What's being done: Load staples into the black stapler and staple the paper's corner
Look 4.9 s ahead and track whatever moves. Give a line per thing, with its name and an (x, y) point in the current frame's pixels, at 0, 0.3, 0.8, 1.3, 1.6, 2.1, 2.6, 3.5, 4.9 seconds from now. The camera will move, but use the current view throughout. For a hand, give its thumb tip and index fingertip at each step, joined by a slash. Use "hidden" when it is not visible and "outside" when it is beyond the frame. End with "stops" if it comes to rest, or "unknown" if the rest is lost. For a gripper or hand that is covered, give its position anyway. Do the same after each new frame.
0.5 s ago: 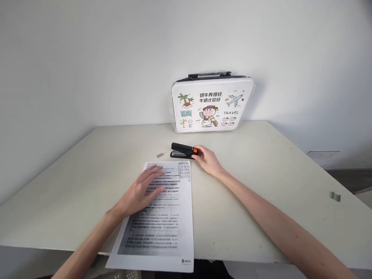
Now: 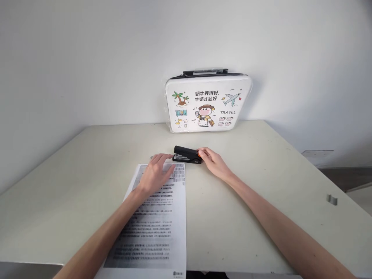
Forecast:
black stapler with orange button: (187, 155) (188, 155) (185, 157) (190, 152) (199, 148) (203, 160) (183, 149) (181, 148) (200, 154)
left hand: (173, 165)/(174, 159) (159, 152)/(158, 148) (158, 153)/(169, 152) (164, 146)/(168, 149) (170, 149)/(172, 146) (185, 172)/(193, 154) (154, 178)/(157, 169) (137, 170)/(137, 168) (137, 172)/(138, 169)
right hand: (200, 153)/(196, 153) (200, 150)/(195, 152) (200, 160)/(189, 158) (202, 156)/(198, 150) (203, 153)/(206, 148) (208, 164)/(210, 158) (185, 152)/(187, 148) (218, 161)/(215, 162) (206, 161)/(209, 159)

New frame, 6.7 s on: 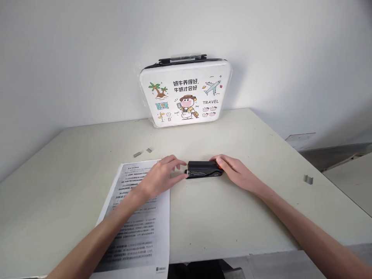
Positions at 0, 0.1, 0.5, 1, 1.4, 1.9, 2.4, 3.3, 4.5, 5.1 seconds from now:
black stapler with orange button: (204, 169) (203, 169) (205, 170) (204, 171) (203, 171) (203, 170) (203, 170) (205, 173) (202, 179) (197, 181)
printed paper sheets: (137, 215) (137, 215) (137, 215) (137, 215) (137, 215) (137, 215) (137, 215) (137, 215) (156, 214) (162, 223)
short strip of staples: (149, 150) (149, 150) (149, 150) (152, 147) (154, 145) (177, 169) (180, 173) hidden hidden hidden
left hand: (187, 173)/(186, 169) (192, 174)/(188, 172) (182, 173)/(182, 173) (148, 150)/(151, 145) (155, 146)/(154, 147) (181, 171)/(182, 169) (184, 175)/(184, 173) (196, 179)/(187, 178) (154, 278)/(181, 250) (176, 219)/(188, 193)
right hand: (218, 159)/(211, 167) (214, 164)/(210, 166) (213, 171)/(214, 170) (212, 173)/(212, 171) (212, 173)/(212, 171) (213, 173)/(212, 170) (212, 173)/(211, 170) (212, 174)/(210, 170) (209, 179)/(209, 174) (203, 161)/(201, 165)

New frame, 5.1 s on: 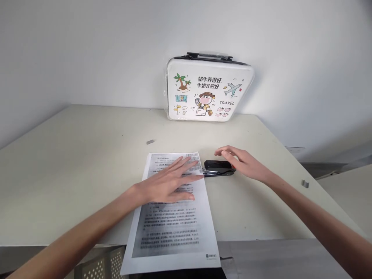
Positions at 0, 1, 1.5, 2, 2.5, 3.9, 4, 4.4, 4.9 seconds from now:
black stapler with orange button: (218, 167) (210, 171) (210, 172) (210, 173) (233, 168) (254, 182) (261, 183) (270, 184) (219, 172)
printed paper sheets: (173, 205) (175, 205) (175, 205) (176, 204) (176, 203) (219, 190) (233, 181) (259, 166) (262, 172)
right hand: (223, 152)/(216, 156) (199, 150)/(196, 158) (198, 152)/(196, 160) (198, 153)/(195, 160) (194, 157)/(190, 152) (273, 192)/(271, 182) (281, 193)/(280, 182) (293, 196)/(294, 184) (232, 176)/(229, 168)

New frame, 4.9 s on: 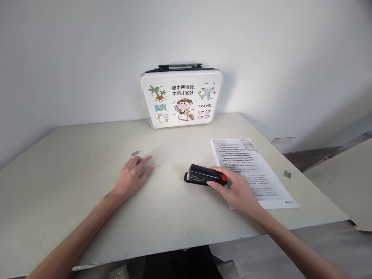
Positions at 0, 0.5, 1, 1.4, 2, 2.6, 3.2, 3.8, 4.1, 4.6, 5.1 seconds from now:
black stapler with orange button: (205, 176) (181, 178) (178, 181) (177, 182) (177, 181) (180, 180) (180, 180) (180, 180) (180, 180) (180, 180) (176, 178)
left hand: (151, 167)/(153, 158) (153, 165)/(156, 164) (154, 165)/(154, 165) (154, 165)/(155, 167) (152, 165)/(153, 167) (152, 165)/(149, 168) (148, 164)/(148, 168) (199, 186)/(198, 192) (214, 192)/(208, 196) (160, 178)/(160, 172) (166, 189)/(160, 170)
right hand: (210, 180)/(208, 173) (181, 182)/(180, 174) (180, 186)/(178, 179) (184, 187)/(181, 176) (192, 185)/(189, 174) (198, 184)/(195, 173) (212, 186)/(207, 173) (193, 195)/(188, 192) (209, 202)/(204, 204) (260, 114)/(256, 116) (251, 166)/(252, 174)

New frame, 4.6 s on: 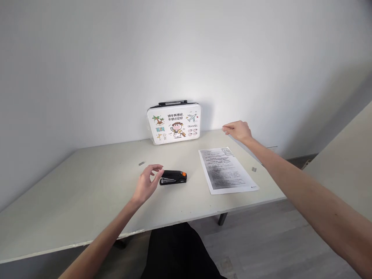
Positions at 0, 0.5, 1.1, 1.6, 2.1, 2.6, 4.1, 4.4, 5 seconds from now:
left hand: (162, 169)/(162, 169) (166, 183)/(162, 171) (164, 184)/(161, 176) (164, 185)/(161, 177) (164, 185)/(162, 178) (164, 184)/(162, 178) (162, 192)/(159, 183) (161, 192)/(157, 184) (156, 189)/(155, 186)
right hand: (224, 129)/(223, 130) (222, 162)/(225, 168) (188, 180)/(185, 172) (183, 170)/(181, 175) (184, 171)/(181, 175) stops

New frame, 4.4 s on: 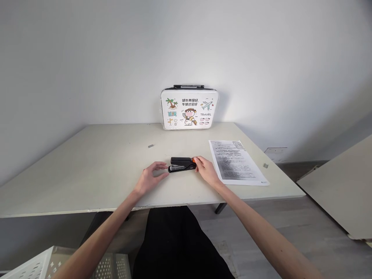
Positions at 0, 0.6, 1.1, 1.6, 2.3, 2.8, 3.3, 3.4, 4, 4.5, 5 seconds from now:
black stapler with orange button: (182, 164) (182, 165) (182, 165) (182, 165) (183, 165) (189, 164) (181, 172) (182, 172) (184, 161) (169, 147) (158, 139)
left hand: (169, 174)/(166, 166) (166, 170)/(163, 167) (163, 167)/(162, 166) (154, 163)/(154, 164) (155, 164)/(156, 165) (160, 163)/(167, 161) (162, 163)/(169, 159) (162, 163)/(167, 159) (162, 170)/(161, 158) (148, 166)/(152, 163) (147, 163)/(155, 159)
right hand: (195, 158)/(191, 162) (195, 158)/(191, 163) (191, 158)/(189, 165) (193, 157)/(191, 165) (187, 168)/(189, 165) (193, 168)/(195, 164) (192, 174)/(183, 177) (193, 174)/(183, 176) (188, 167)/(191, 162) (170, 150)/(175, 149) (163, 152)/(162, 146)

